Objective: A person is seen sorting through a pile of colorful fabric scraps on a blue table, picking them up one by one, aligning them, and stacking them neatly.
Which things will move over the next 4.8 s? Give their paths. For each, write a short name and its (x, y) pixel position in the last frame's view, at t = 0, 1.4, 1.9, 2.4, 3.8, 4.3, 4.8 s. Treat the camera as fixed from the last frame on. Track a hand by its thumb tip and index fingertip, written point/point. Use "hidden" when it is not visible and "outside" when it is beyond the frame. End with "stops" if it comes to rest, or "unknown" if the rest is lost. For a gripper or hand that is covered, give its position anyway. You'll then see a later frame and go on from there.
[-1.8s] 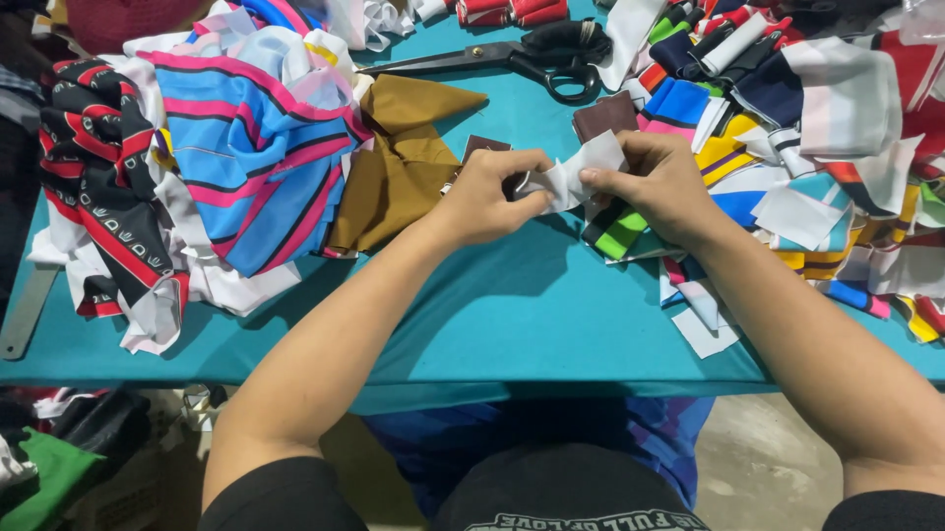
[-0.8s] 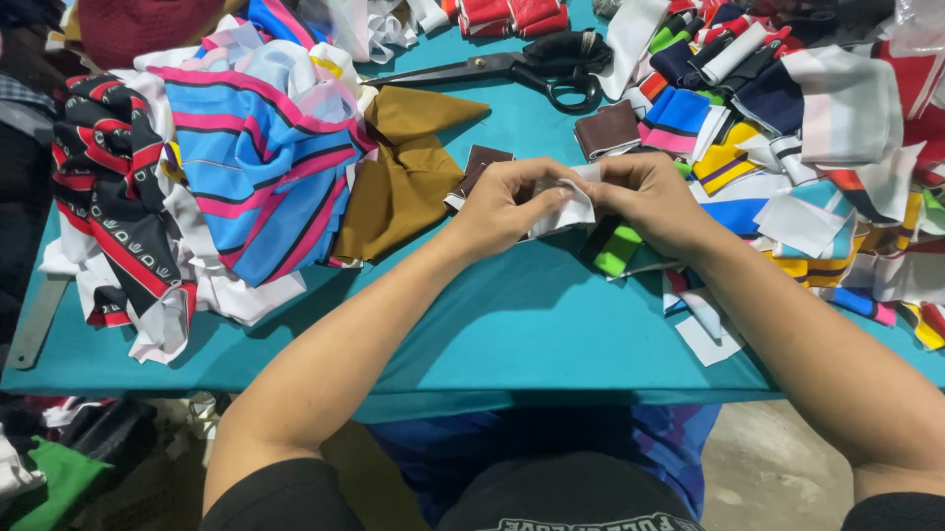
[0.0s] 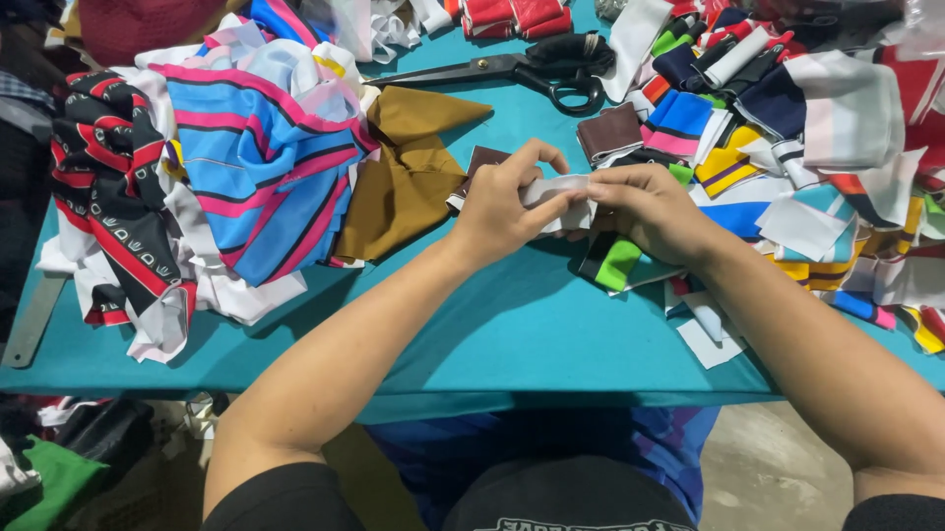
brown and white fabric strip: (549, 201) (606, 160) (615, 192) (609, 211) (594, 215) stops
left hand: (574, 193)/(565, 173) (546, 187)/(533, 190) (401, 207)/(389, 215) (422, 219)/(421, 220) (539, 231)/(534, 237) (531, 237)/(527, 231) (530, 236)/(526, 235)
right hand: (584, 189)/(563, 195) (725, 137)/(712, 148) (854, 160)/(830, 183) (816, 185)/(803, 201) (755, 190)/(772, 204) (744, 184)/(779, 200) (747, 192)/(768, 205)

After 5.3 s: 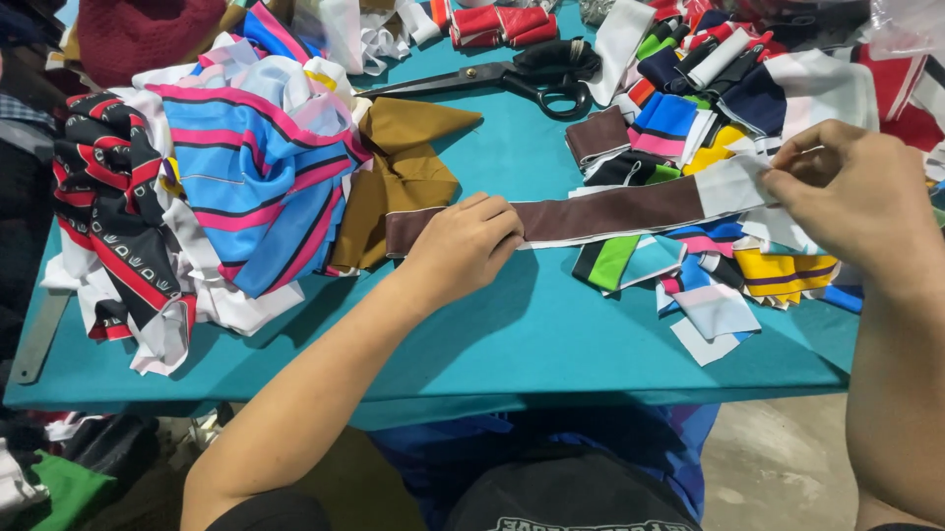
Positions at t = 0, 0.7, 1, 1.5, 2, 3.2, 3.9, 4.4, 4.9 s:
brown and white fabric strip: (588, 217) (602, 214) (618, 208) (641, 197) (637, 193) (621, 197) (513, 225) (494, 235) (500, 229)
left hand: (520, 237)/(514, 239) (517, 241)/(513, 241) (521, 252)/(521, 236) (475, 235)/(478, 221) (591, 222)/(591, 184) (480, 227)/(483, 214) (417, 222)/(445, 192) (418, 216)/(444, 188) (434, 230)/(446, 213)
right hand: (759, 178)/(776, 172) (780, 162)/(801, 144) (798, 152)/(825, 128) (827, 136)/(852, 113) (823, 136)/(848, 117) (772, 121)/(782, 99) (508, 184)/(493, 156) (430, 234)/(422, 210) (575, 284)/(543, 241)

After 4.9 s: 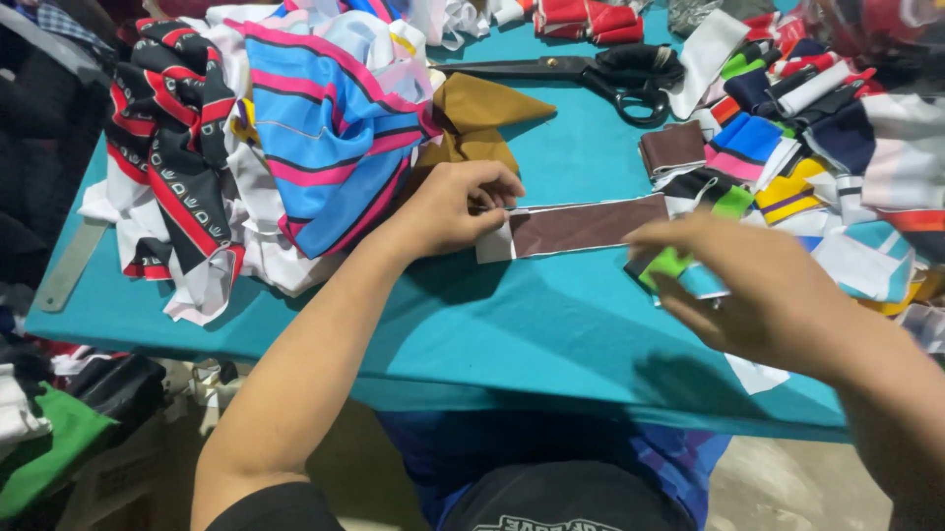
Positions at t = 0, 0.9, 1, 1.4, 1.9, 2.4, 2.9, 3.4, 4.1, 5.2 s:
brown and white fabric strip: (576, 227) (578, 225) (577, 225) (611, 219) (635, 216) (631, 219) (569, 238) (593, 234) stops
green and black striped fabric scrap: (697, 230) (697, 230) (697, 230) (697, 230) (697, 230) (697, 230) (697, 230) (697, 230) (712, 233) (743, 211)
left hand: (506, 217)/(522, 202) (510, 218)/(523, 211) (510, 217)/(522, 212) (520, 215)/(541, 212) (674, 266)/(689, 204) (579, 213)/(589, 200) (537, 207)/(555, 201) (562, 231)/(567, 209) (548, 230)/(566, 220) (593, 225)/(604, 217)
right hand: (665, 294)/(638, 245) (659, 205)/(670, 234) (650, 213)/(660, 232) (691, 196)/(690, 198) (711, 191)/(714, 203) (693, 186)/(698, 181) (574, 224)/(570, 214) (675, 203)/(688, 191) (680, 250)/(695, 254) (621, 216)/(620, 205)

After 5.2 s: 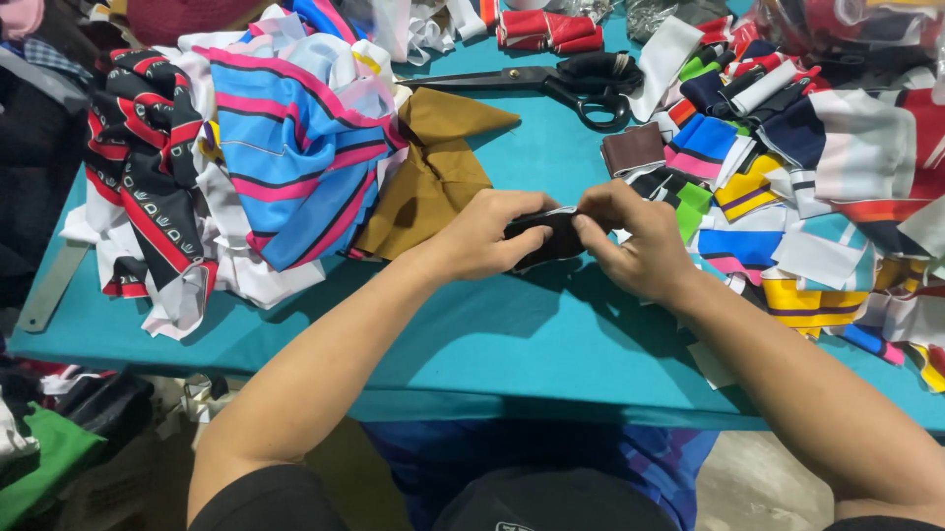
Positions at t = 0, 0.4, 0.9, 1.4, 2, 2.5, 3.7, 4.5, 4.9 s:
brown and white fabric strip: (549, 237) (557, 222) (543, 249) (555, 230) (554, 222) (567, 223) (555, 246) (559, 228) (562, 224)
left hand: (548, 227)/(558, 220) (530, 210)/(536, 220) (539, 238)/(555, 245) (537, 223)/(549, 219) (532, 211)/(537, 212) (537, 216)/(540, 203) (570, 243)/(576, 204) (567, 217)/(560, 219) (554, 215)/(555, 209)
right hand: (576, 218)/(574, 207) (600, 194)/(597, 186) (562, 252)/(548, 197) (574, 231)/(564, 213) (581, 224)/(576, 209) (588, 219)/(580, 207) (563, 226)/(559, 211) (572, 210)/(570, 198) (572, 205)/(562, 195)

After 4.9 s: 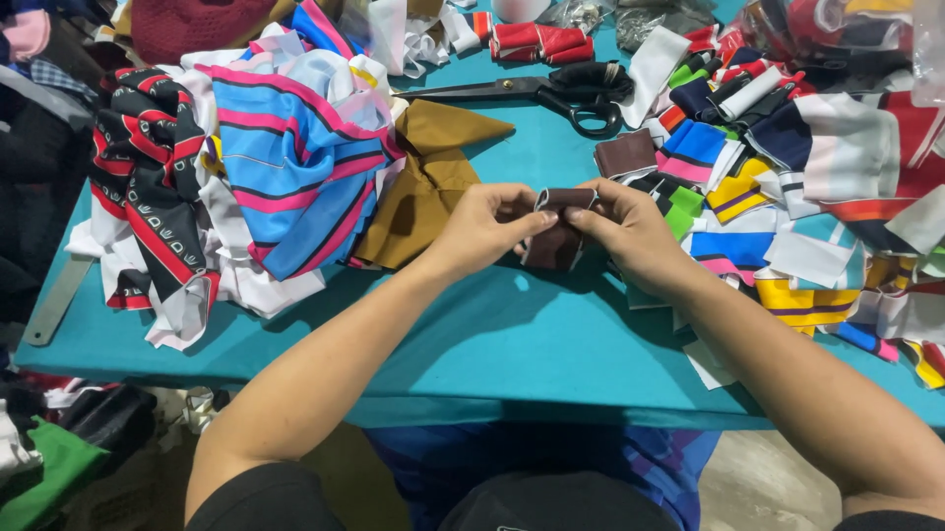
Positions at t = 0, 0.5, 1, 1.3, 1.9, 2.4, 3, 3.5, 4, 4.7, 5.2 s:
left hand: (550, 220)/(551, 215) (550, 210)/(548, 221) (546, 211)/(552, 215) (548, 214)/(553, 202) (539, 211)/(557, 209) (550, 223)/(550, 204) (556, 225)/(567, 197) (547, 221)/(555, 202) (546, 214)/(546, 205) (553, 218)/(552, 199) (552, 223)/(556, 205)
right hand: (567, 210)/(558, 201) (567, 212)/(545, 187) (572, 210)/(556, 193) (571, 223)/(560, 193) (575, 217)/(567, 207) (576, 209)/(557, 194) (568, 223)/(564, 207) (573, 222)/(564, 199) (578, 226)/(553, 204) (562, 220)/(555, 206) (565, 226)/(557, 206)

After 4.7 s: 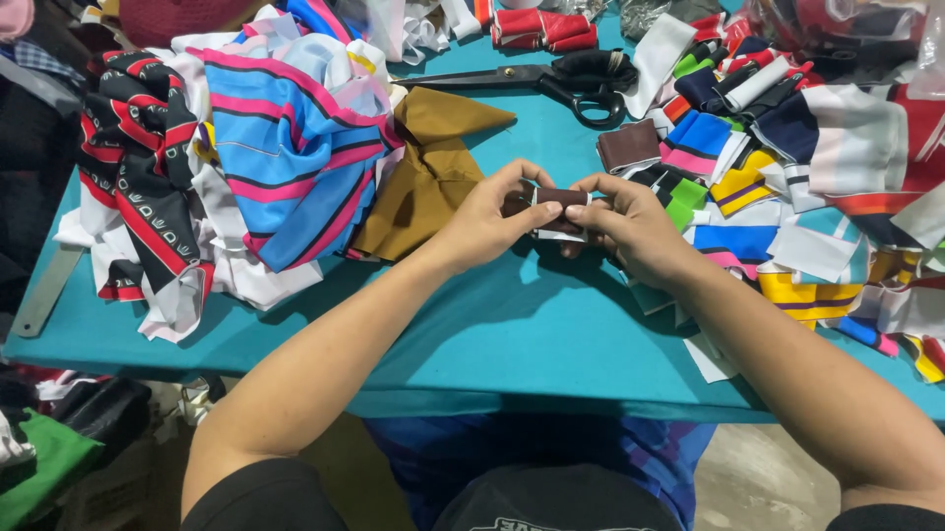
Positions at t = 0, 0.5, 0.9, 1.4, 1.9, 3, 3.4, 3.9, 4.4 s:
brown and white fabric strip: (561, 212) (559, 214) (557, 212) (576, 192) (707, 123) hidden hidden hidden hidden
left hand: (555, 209)/(554, 190) (554, 214)/(558, 196) (551, 213)/(549, 193) (572, 207)/(572, 181) (708, 124)/(665, 153) (734, 193)/(710, 206) (730, 205)/(711, 210) (735, 223)/(711, 222) (714, 236)/(697, 226)
right hand: (564, 212)/(557, 197) (567, 218)/(559, 197) (565, 223)/(557, 194) (576, 208)/(578, 185) (696, 143)/(690, 126) outside (782, 227)/(790, 199) (781, 219)/(809, 172) (638, 249)/(672, 167)

